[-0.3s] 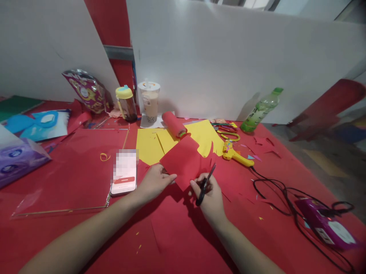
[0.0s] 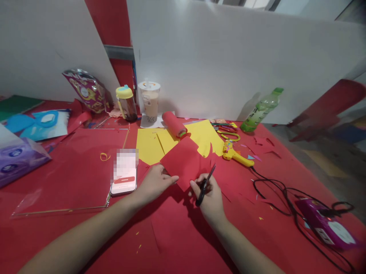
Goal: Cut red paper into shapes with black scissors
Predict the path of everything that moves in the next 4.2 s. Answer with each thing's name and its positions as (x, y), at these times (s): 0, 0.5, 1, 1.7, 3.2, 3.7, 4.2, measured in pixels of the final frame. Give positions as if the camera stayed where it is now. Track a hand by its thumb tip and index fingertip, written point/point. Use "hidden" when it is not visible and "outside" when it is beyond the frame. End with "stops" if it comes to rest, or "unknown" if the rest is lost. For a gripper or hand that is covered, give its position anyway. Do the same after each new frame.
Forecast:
black scissors: (204, 186) (203, 187) (196, 192) (185, 198) (193, 151) (196, 152) (196, 153)
irregular red paper sheet: (186, 161) (184, 163) (174, 152) (178, 151) (188, 187) (191, 188) (190, 190)
small red paper rectangle: (174, 170) (174, 172) (162, 158) (162, 155) (172, 177) stops
left hand: (179, 178)/(173, 177) (179, 177)/(171, 187) (156, 157)/(154, 163) (162, 158)/(156, 164) (172, 174)/(171, 177) (173, 183)/(172, 180) (176, 178)/(172, 179)
right hand: (190, 181)/(199, 183) (188, 181)/(197, 183) (181, 189)/(189, 189) (183, 202)/(176, 202) (185, 159)/(193, 155) stops

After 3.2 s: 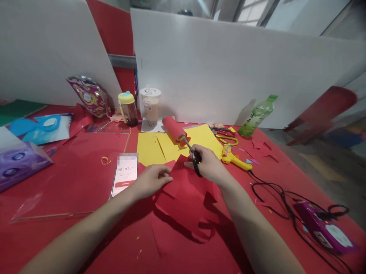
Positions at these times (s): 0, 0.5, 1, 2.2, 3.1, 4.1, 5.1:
black scissors: (193, 155) (196, 156) (196, 157) (187, 160) (183, 161) (179, 166) (193, 157)
irregular red paper sheet: (189, 190) (191, 191) (191, 193) (189, 197) (186, 195) (185, 196) (190, 182)
left hand: (172, 178)/(172, 181) (174, 186)/(172, 183) (177, 182)/(173, 183) (177, 181)/(166, 182) (176, 181)/(165, 180) (174, 181)/(168, 183) (172, 175)/(176, 168)
right hand: (186, 162)/(193, 159) (188, 162)/(195, 158) (187, 165)/(193, 160) (184, 166)/(188, 162) (178, 170)/(185, 164) (182, 173)/(183, 170) (188, 162)/(193, 158)

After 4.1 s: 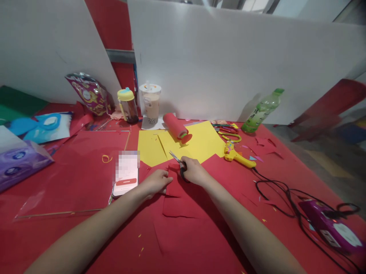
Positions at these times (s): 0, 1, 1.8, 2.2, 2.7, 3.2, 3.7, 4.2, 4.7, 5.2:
black scissors: (181, 164) (195, 154) (216, 145) (241, 160) (194, 193) (192, 193) (192, 192) (190, 191) (192, 191) (193, 191)
irregular red paper sheet: (186, 194) (191, 180) (184, 167) (179, 153) (173, 146) (175, 146) (180, 152) (181, 152) (182, 154) (184, 153)
small red paper rectangle: (174, 181) (180, 174) (171, 168) (165, 157) (158, 148) (162, 151) (167, 158) (169, 160) stops
left hand: (175, 179)/(169, 181) (173, 173)/(177, 166) (168, 172)/(175, 170) (162, 163)/(169, 159) (155, 155)/(160, 148) (158, 158)/(165, 151) (163, 165)/(171, 157) (163, 165)/(172, 158) (166, 167)/(174, 160) (166, 167)/(173, 158)
right hand: (184, 171)/(184, 168) (190, 160)/(195, 156) (201, 146)/(203, 136) (230, 156)/(231, 153) (183, 196)/(182, 184) (194, 195)/(190, 195) (192, 191)/(189, 192) (190, 191)/(190, 194) (191, 193)/(190, 193) (198, 194)/(192, 194)

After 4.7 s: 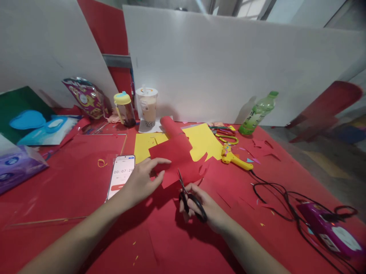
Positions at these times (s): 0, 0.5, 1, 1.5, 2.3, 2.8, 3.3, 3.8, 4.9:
irregular red paper sheet: (178, 158) (179, 157) (180, 157) (178, 158) (182, 168) (182, 169) (183, 171) (187, 174) (192, 177)
small red paper rectangle: (164, 165) (164, 165) (164, 165) (162, 164) (168, 173) (167, 174) (169, 178) (172, 181) (176, 190)
left hand: (161, 171)/(169, 165) (161, 171)/(169, 163) (161, 171)/(168, 159) (159, 170)/(166, 151) (164, 179)/(172, 156) (165, 179)/(171, 154) (167, 183)/(174, 159) (169, 187)/(173, 174) (174, 195)/(178, 180)
right hand: (185, 199)/(185, 198) (192, 200)/(187, 199) (193, 202)/(187, 200) (190, 208)/(188, 200) (193, 202)/(189, 202) (191, 206)/(188, 201) (194, 203)/(189, 202) (192, 202)/(188, 201) (192, 199)/(189, 198)

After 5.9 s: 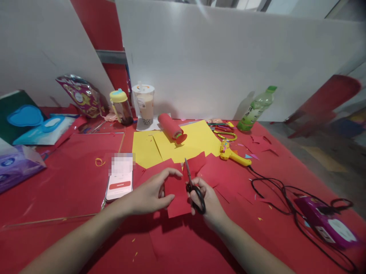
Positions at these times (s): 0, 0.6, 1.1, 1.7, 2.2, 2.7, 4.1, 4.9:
black scissors: (192, 189) (197, 192) (196, 190) (190, 193) (188, 193) (186, 195) (194, 194) (193, 191)
small red paper rectangle: (177, 191) (180, 193) (181, 190) (169, 183) (162, 175) (169, 185) (177, 191) (169, 174)
left hand: (172, 196)/(180, 180) (178, 198)/(187, 183) (178, 184)/(171, 171) (172, 174)/(172, 174) (164, 169)/(152, 164) (170, 177)/(165, 176) (178, 185)/(182, 186) (167, 180)/(175, 175)
right hand: (189, 190)/(191, 188) (181, 196)/(191, 184) (182, 192)/(193, 184) (178, 195)/(186, 186) (181, 198)/(190, 195) (190, 204)/(185, 200) (179, 200)/(194, 193) (181, 194)/(195, 191)

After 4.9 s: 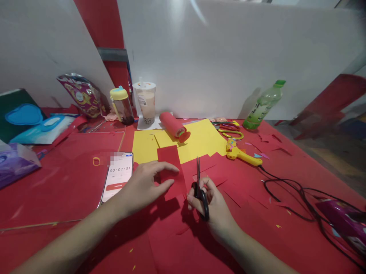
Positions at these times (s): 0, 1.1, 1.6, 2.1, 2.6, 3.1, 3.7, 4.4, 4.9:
black scissors: (200, 192) (190, 200) (191, 200) (191, 201) stops
small red paper rectangle: (172, 173) (165, 160) (165, 161) (165, 160) (164, 160) (163, 160) (161, 160) (165, 164) (168, 167)
left hand: (169, 179)/(178, 174) (166, 171)/(170, 161) (168, 172)/(171, 161) (167, 172)/(171, 160) (166, 172)/(170, 159) (166, 173)/(170, 158) (165, 172)/(169, 157) (166, 176)/(167, 173) (168, 181)/(172, 174)
right hand: (186, 195)/(201, 192) (195, 206)/(192, 206) (196, 207)/(193, 207) (197, 209)/(194, 206) (197, 212)/(194, 206) (197, 213)/(193, 207) (195, 213)/(193, 208) (202, 211)/(193, 212) (201, 211)/(192, 212)

